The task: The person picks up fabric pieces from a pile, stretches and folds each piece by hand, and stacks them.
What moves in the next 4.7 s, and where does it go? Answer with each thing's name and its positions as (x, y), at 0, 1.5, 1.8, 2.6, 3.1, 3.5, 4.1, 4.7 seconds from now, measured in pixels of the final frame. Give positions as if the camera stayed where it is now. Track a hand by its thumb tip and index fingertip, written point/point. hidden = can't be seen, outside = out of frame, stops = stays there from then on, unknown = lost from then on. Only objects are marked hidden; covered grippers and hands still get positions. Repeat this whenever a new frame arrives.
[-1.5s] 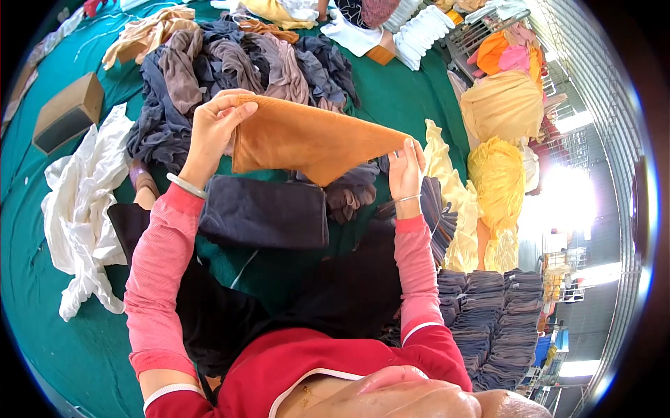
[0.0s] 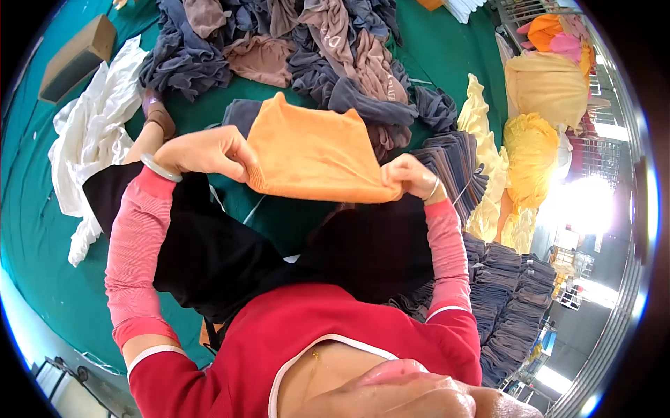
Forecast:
orange fabric piece: (314, 152) (281, 163) stops
dark gray fabric piece: (368, 104) (368, 104) (366, 89) (305, 66) (389, 117) (346, 89) (346, 75) (319, 75)
left hand: (242, 180)/(253, 181) (277, 141)/(271, 131) (312, 126)/(301, 116) (364, 95)/(376, 74) (356, 86)/(366, 86) (327, 44)/(348, 36) (266, 3)/outside outside
right hand: (392, 175)/(392, 187) (381, 123)/(382, 117) (402, 89)/(400, 84) (350, 123)/(352, 102) (470, 81)/(451, 73) (430, 92)/(418, 82) (487, 90)/(479, 80) (498, 99)/(500, 93)

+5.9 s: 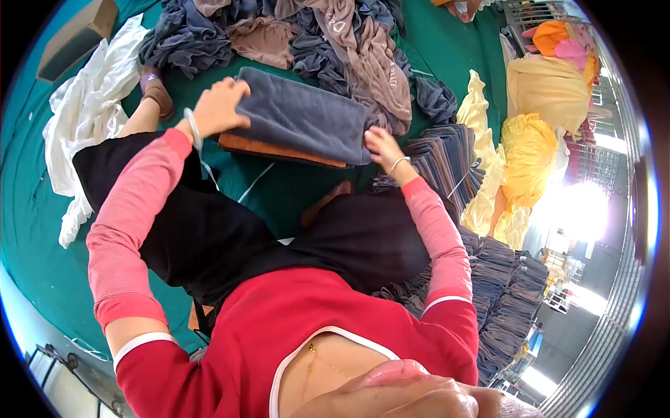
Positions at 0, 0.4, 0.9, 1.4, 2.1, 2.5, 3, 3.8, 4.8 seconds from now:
dark gray fabric piece: (301, 115) (306, 104) (283, 128) (283, 128) (283, 128) (283, 128) (283, 128) (283, 128) hidden
dusty pink fabric piece: (385, 82) (385, 82) (385, 82) (346, 97) (346, 97) (383, 95) (353, 62) (345, 57) (298, 125)
left hand: (241, 119)/(245, 94) (227, 94)/(235, 90) (256, 116)/(263, 97) (326, 42)/(352, 70) (362, 54)/(389, 65) (334, 69)/(350, 58) outside outside (229, 76)/(231, 62)
right hand: (366, 134)/(368, 130) (368, 145)/(368, 129) (385, 116)/(386, 107) (376, 161)/(379, 164) (350, 119)/(330, 102) (492, 106)/(464, 75) (472, 101)/(461, 80) (482, 93)/(502, 82) (366, 124)/(374, 102)

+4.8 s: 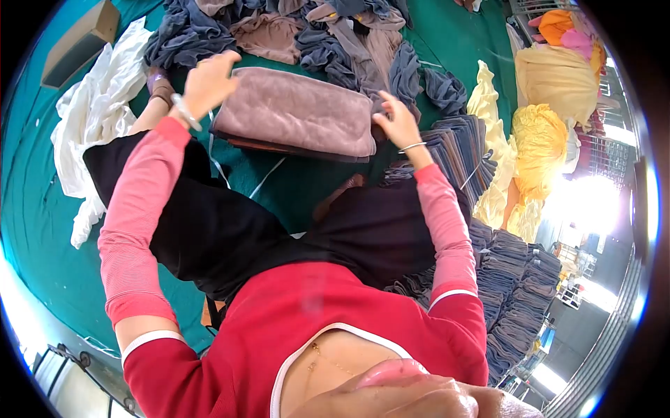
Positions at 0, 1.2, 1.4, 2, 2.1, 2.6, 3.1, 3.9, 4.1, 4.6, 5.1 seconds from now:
dark gray fabric piece: (405, 71) (411, 76) (367, 101) (329, 60) (318, 63) (339, 30) (337, 16) (316, 95) (318, 93) (297, 96) (295, 101)
left hand: (234, 73)/(236, 59) (339, 80)/(356, 66) (352, 84)/(370, 68) (338, 70)/(367, 45) (314, 54)/(338, 27) outside outside (262, 85)/(245, 70) (266, 80)/(259, 58) (237, 103)/(239, 82) (263, 97)/(258, 83)
right hand: (375, 116)/(382, 94) (425, 51)/(420, 38) (371, 80)/(346, 60) (391, 79)/(367, 70) (419, 72)/(385, 56) (503, 86)/(491, 70) (476, 60)/(477, 55) (388, 118)/(384, 116) (381, 119)/(380, 109) (377, 123)/(378, 118) (397, 94)/(394, 90)

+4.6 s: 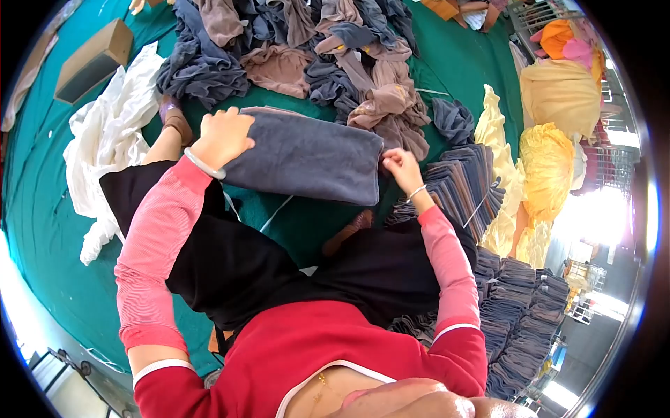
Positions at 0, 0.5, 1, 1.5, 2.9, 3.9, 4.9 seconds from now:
dark gray fabric piece: (304, 155) (301, 168) stops
gray-mauve fabric piece: hidden (395, 136) (375, 127) (353, 111) (396, 129) (375, 79) (322, 141)
left hand: (247, 145)/(249, 123) (273, 140)/(268, 125) (351, 72)/(369, 92) (376, 108)/(386, 110) (315, 54)/(317, 45) outside (267, 141)/(260, 104)
right hand: (385, 162)/(386, 156) (405, 130)/(402, 126) (433, 129)/(437, 124) (396, 120)/(377, 101) (534, 128)/(520, 108) (490, 111)/(493, 103) (392, 166)/(387, 160)

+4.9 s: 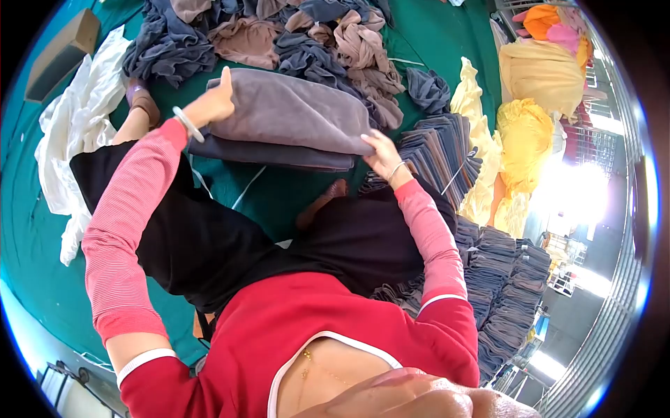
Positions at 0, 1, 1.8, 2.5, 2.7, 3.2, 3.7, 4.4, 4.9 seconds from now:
gray-mauve fabric piece: (291, 110) (317, 127) stops
dark gray fabric piece: (330, 75) (330, 75) (392, 72) (338, 44) (396, 39) (379, 26) (396, 50) (402, 58) (373, 46)
left hand: (234, 112)/(226, 75) (215, 116)/(224, 87) (271, 163)/(309, 128) (410, 36)/(419, 54) outside/(424, 4) (401, 47)/(411, 37) (410, 86)/(413, 52) (425, 30)/(425, 32) outside
right hand: (365, 133)/(359, 127) (363, 129)/(362, 122) (463, 74)/(466, 66) (458, 50)/(462, 21) (429, 55)/(437, 28) (394, 79)/(395, 43) (440, 53)/(422, 28) (448, 63)/(436, 24) (450, 55)/(441, 50)

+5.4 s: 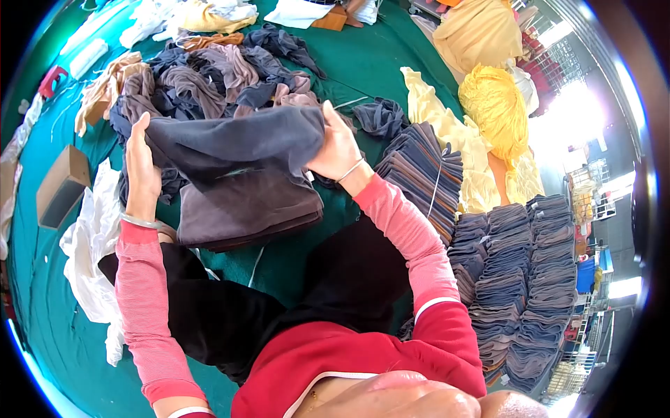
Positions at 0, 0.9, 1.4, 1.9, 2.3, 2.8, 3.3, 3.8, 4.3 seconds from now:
dark gray fabric piece: (239, 144) (252, 118) (253, 121) (246, 129) (226, 198) (249, 206) stops
gray-mauve fabric piece: hidden hidden hidden hidden hidden (317, 154) (333, 146) (313, 133) (239, 141)
left hand: (141, 120)/(155, 113) (140, 108)/(154, 108) (133, 116)/(145, 108) (150, 108)/(151, 106) (142, 242)/(148, 231) (198, 212)/(198, 196) (234, 213)/(233, 203) (255, 179)/(252, 159) (249, 139)/(251, 108)
right hand: (316, 107)/(292, 108) (368, 88)/(363, 85) (370, 87)/(370, 86) (368, 80)/(372, 85) (371, 175)/(363, 172) (305, 188)/(303, 174) (330, 161)/(329, 157) (315, 100)/(304, 101) (271, 97)/(262, 76)

